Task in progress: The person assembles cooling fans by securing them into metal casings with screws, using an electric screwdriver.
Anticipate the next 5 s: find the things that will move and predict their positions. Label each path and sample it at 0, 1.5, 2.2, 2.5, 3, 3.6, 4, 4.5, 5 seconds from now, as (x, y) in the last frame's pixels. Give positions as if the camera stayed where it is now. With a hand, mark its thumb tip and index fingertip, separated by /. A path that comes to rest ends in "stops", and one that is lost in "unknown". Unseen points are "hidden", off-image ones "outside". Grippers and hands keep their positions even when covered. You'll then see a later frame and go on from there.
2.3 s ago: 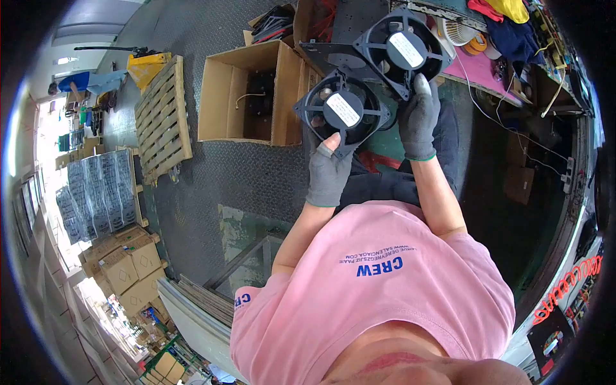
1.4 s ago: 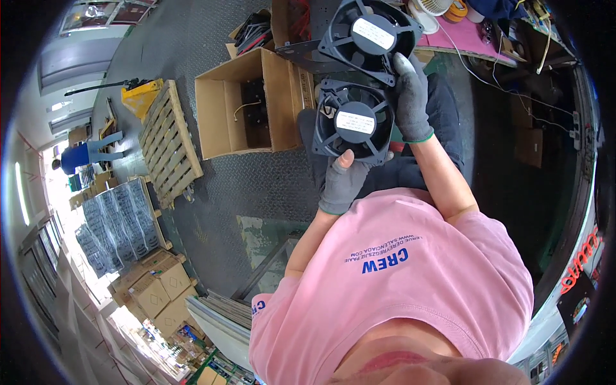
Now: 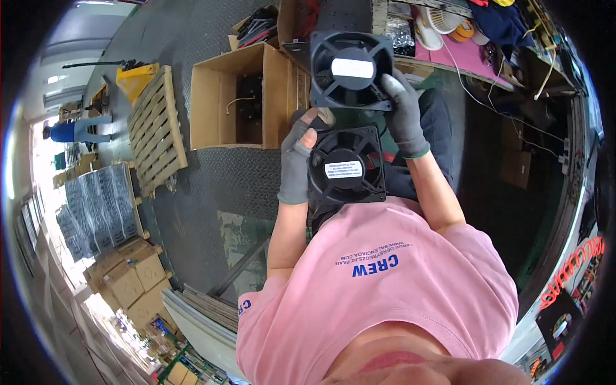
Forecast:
black square cooling fan with white label: (352, 69) (339, 87) stops
left hand: (312, 130)/(321, 113) (320, 124)/(327, 125) stops
right hand: (385, 79)/(375, 65) (374, 88)/(362, 75) stops

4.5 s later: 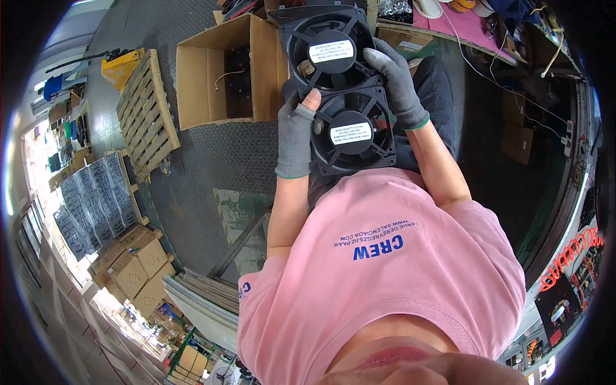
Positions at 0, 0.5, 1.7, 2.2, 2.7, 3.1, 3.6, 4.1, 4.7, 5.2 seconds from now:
black square cooling fan with white label: (350, 132) (351, 133) (344, 124) (360, 135) (356, 137) (199, 121) (248, 84) hidden hidden hidden
black square cooling fan with white label: (331, 53) (331, 54) (349, 39) (351, 34) (338, 36) (374, 31) (354, 75) (354, 84) (408, 82) (517, 126)
left hand: (313, 92)/(319, 90) (312, 93)/(318, 91) (309, 91)/(315, 87) (321, 98)/(328, 101) (316, 103)/(324, 108) (175, 139)/(180, 126) (241, 80)/(234, 84) (273, 87)/(271, 84) outside unknown

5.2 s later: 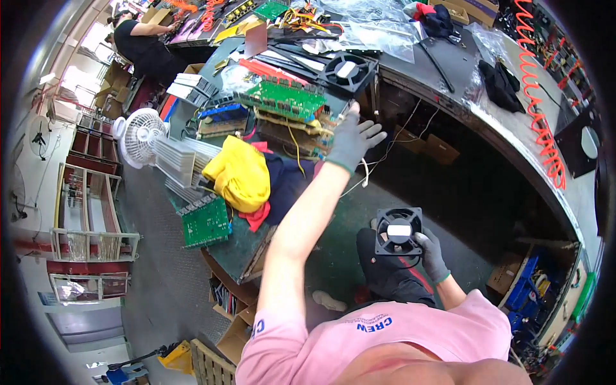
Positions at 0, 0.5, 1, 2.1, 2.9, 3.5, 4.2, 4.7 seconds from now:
black square cooling fan with white label: (398, 232) (426, 187) (360, 236) outside (161, 375) (149, 338) (112, 316) (111, 311)
black square cooling fan with white label: (347, 71) (359, 75) (224, 322) outside outside (151, 365) (114, 337) (115, 332)
left hand: (350, 108)/(362, 116) (369, 86)/(377, 93) (248, 339)/(249, 315) outside outside (157, 369)/(160, 367) (120, 343)/(122, 339) (118, 336)/(121, 331)
right hand: (417, 236)/(409, 227) (448, 190)/(440, 190) (376, 226)/(373, 226) outside (162, 376)/(163, 373) (150, 339)/(151, 339) (112, 316)/(114, 315) (112, 314)/(113, 310)

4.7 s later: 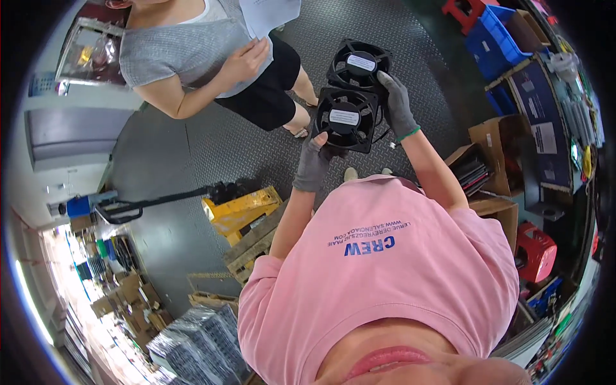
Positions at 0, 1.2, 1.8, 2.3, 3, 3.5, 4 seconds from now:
black square cooling fan with white label: (360, 65) (405, 52) (404, 49) (407, 49) (410, 51) (410, 53) (408, 49)
black square cooling fan with white label: (345, 118) (376, 101) (378, 97) (386, 97) (387, 96) (387, 101) (383, 82)
left hand: (323, 134)/(334, 123) (347, 97)/(357, 97) (397, 38)/(394, 32) (407, 86)/(403, 73) (407, 82)/(407, 73) (410, 88)/(402, 75) (389, 98)/(399, 93)
right hand: (380, 74)/(373, 70) (417, 68)/(416, 61) (415, 63)/(417, 58) (416, 61)/(414, 57) stops

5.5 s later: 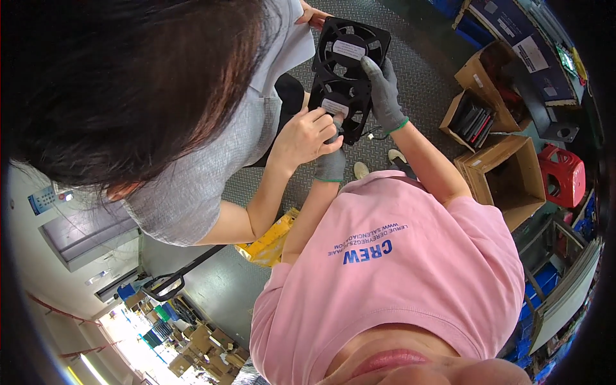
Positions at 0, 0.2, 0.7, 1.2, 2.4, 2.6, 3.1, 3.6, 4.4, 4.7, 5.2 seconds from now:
black square cooling fan with white label: (350, 50) (354, 51) (358, 54) (362, 54) (376, 47) (393, 59) (451, 108) (491, 201) (479, 308) (504, 291) (547, 248)
black square cooling fan with white label: (338, 108) (341, 107) (347, 115) (350, 118) (357, 104) (376, 114) (412, 138) (453, 199) (475, 189) (486, 198) (507, 219)
left hand: (320, 107)/(323, 112) (321, 106)/(327, 105) (336, 132)/(325, 114) (339, 133)/(330, 119) (334, 123)/(330, 106) (353, 127)/(364, 118) (394, 144)/(402, 141) (442, 207)/(446, 212) (474, 184)/(472, 185) (490, 183)/(488, 187) (506, 211)/(504, 213)
right hand: (366, 60)/(365, 53) (369, 61)/(368, 53) (374, 64)/(372, 57) (377, 66)/(374, 59) (396, 59)/(385, 50) (412, 71)/(401, 61) (462, 122)/(454, 111) (487, 208)/(486, 197) (478, 312)/(477, 308) (504, 298)/(502, 295) (547, 256)/(547, 250)

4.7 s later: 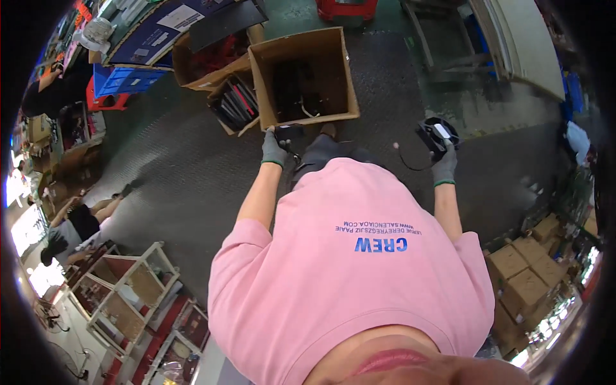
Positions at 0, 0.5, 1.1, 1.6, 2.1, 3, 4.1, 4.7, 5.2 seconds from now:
black square cooling fan with white label: (438, 135) (408, 38) (346, 48) (308, 71) (326, 82) (318, 83) hidden (299, 75) (313, 76)
black square cooling fan with white label: (288, 134) (332, 104) (373, 100) (335, 87) (332, 80) stops
left hand: (270, 127)/(276, 129) (315, 108)/(321, 107) (369, 110)/(371, 109) (342, 92)/(341, 96) (339, 83)/(341, 85) stops
right hand: (447, 140)/(445, 139) (420, 41)/(416, 37) (346, 45)/(346, 42) (315, 71)/(303, 60) (319, 92)/(313, 83) (319, 91)/(316, 87) (313, 73)/(303, 63) (301, 76)/(299, 75) (315, 76)/(314, 76)

